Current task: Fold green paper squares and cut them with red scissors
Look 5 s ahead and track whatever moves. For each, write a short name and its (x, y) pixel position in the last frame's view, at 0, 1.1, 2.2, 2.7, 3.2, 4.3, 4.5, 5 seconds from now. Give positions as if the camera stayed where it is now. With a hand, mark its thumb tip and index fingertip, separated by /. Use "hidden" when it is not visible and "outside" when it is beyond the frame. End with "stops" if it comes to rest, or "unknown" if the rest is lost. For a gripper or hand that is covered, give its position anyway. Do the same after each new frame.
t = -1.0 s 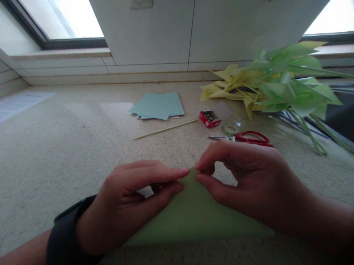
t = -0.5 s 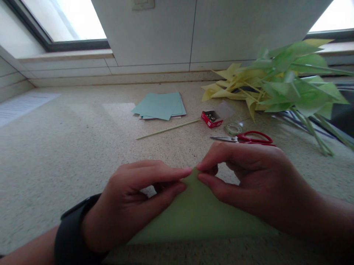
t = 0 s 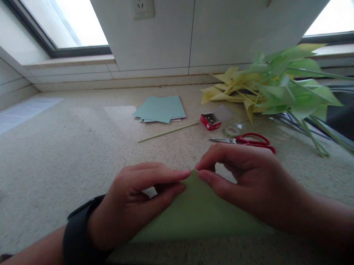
light green paper sheet: (198, 213) (200, 203) (199, 201) (205, 202) (210, 200) (207, 201) stops
left hand: (177, 188)/(192, 177) (167, 162)/(177, 161) outside/(241, 233) outside/(247, 241) outside/(248, 222) outside/(262, 230) outside/(273, 236) outside/(248, 226)
right hand: (200, 173)/(201, 176) (197, 168)/(198, 174) (195, 166)/(196, 171) (197, 163)/(196, 171) (197, 162)/(202, 166) (194, 164)/(203, 165) stops

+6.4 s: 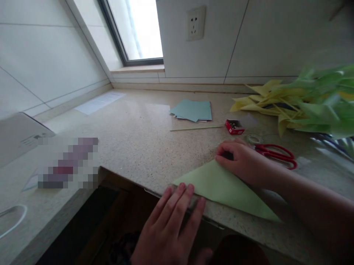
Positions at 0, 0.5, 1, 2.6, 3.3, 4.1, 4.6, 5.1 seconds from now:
light green paper sheet: (221, 188) (221, 188) (222, 190) (221, 199) (220, 212) outside outside outside
left hand: (206, 238)/(204, 201) (197, 218)/(203, 200) unknown
right hand: (217, 157)/(220, 163) (213, 157)/(220, 164) (214, 158)/(220, 164) (220, 172)/(230, 181) (292, 207)/(257, 199) (322, 257)/outside outside outside

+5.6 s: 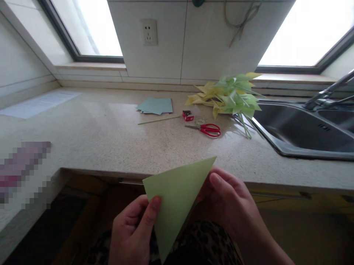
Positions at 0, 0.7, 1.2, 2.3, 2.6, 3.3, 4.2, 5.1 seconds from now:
light green paper sheet: (174, 197) (174, 198) (170, 181) (178, 152) (173, 156) (168, 154) (176, 160) (177, 160)
left hand: (159, 200)/(163, 201) (152, 191)/(157, 193) (150, 179)/(154, 181) (169, 165)/(172, 148) (170, 166)/(170, 148) (156, 166)/(148, 147) (170, 171)/(169, 155) (158, 165)/(153, 153)
right hand: (205, 174)/(197, 180) (185, 190)/(180, 195) (177, 192)/(178, 206) (167, 165)/(166, 146) (174, 164)/(175, 146) (202, 159)/(200, 144) (186, 163)/(182, 153) (197, 161)/(197, 151)

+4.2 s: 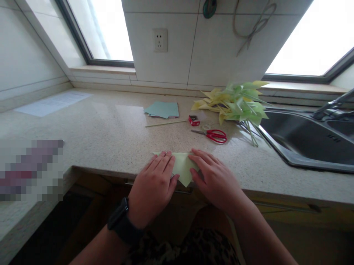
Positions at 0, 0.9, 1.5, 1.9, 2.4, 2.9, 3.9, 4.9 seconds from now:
left hand: (177, 175)/(176, 158) (165, 168)/(160, 156) (160, 168)/(158, 151) (160, 168)/(156, 151) (159, 169)/(156, 151) (159, 169)/(156, 151) (177, 172)/(180, 156) (166, 171)/(162, 153)
right hand: (193, 168)/(188, 158) (204, 167)/(204, 156) (204, 165)/(203, 155) (204, 165)/(203, 156) (207, 164)/(202, 156) (207, 164)/(204, 156) (190, 169)/(189, 152) (204, 168)/(205, 154)

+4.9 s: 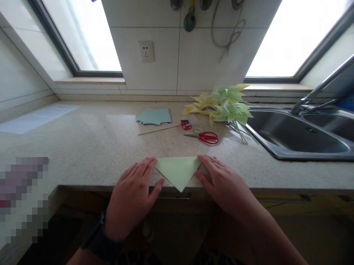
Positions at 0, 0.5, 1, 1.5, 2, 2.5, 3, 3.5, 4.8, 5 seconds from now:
light green paper sheet: (179, 170) (179, 173) (196, 172) (187, 201) (191, 213) (186, 216) (188, 213) (192, 215) (191, 219) (192, 222)
left hand: (162, 179)/(157, 160) (161, 188)/(156, 163) (146, 187)/(139, 172) (174, 199)/(176, 203) (179, 204)/(182, 207) (176, 200)/(177, 205) (178, 199)/(176, 202) (182, 201)/(184, 200) (181, 205)/(185, 202) (177, 202)/(182, 200)
right hand: (199, 171)/(199, 156) (198, 185)/(194, 166) (210, 186)/(207, 188) (198, 207)/(190, 202) (203, 208)/(198, 206) (213, 224)/(195, 217) (195, 237)/(176, 233) (198, 241)/(179, 238) (192, 259)/(180, 252) outside/(180, 256)

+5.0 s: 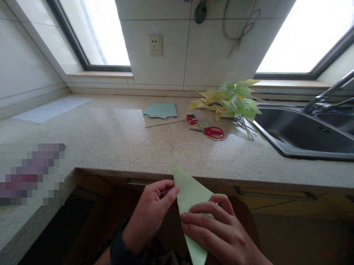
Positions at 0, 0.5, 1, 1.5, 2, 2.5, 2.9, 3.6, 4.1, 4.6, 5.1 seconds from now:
light green paper sheet: (196, 206) (192, 209) (194, 212) (194, 211) (201, 205) (208, 203) (211, 207) (208, 212) (204, 218) (202, 221) (204, 223)
left hand: (183, 188)/(187, 187) (174, 181)/(176, 181) (186, 193)/(185, 185) (186, 194)/(185, 185) (196, 215)/(198, 198) (193, 219)/(194, 200) (193, 217)/(198, 216) (191, 207)/(183, 193) (199, 211)/(198, 206) (192, 207)/(194, 199) (182, 214)/(186, 214)
right hand: (195, 240)/(185, 232) (192, 244)/(183, 236) (196, 249)/(183, 234) (195, 244)/(184, 236) (208, 216)/(204, 216) (211, 205)/(207, 204) (212, 207)/(211, 210) (210, 202)/(217, 200) (214, 202)/(212, 196) (218, 205)/(217, 208) (219, 214)/(218, 218)

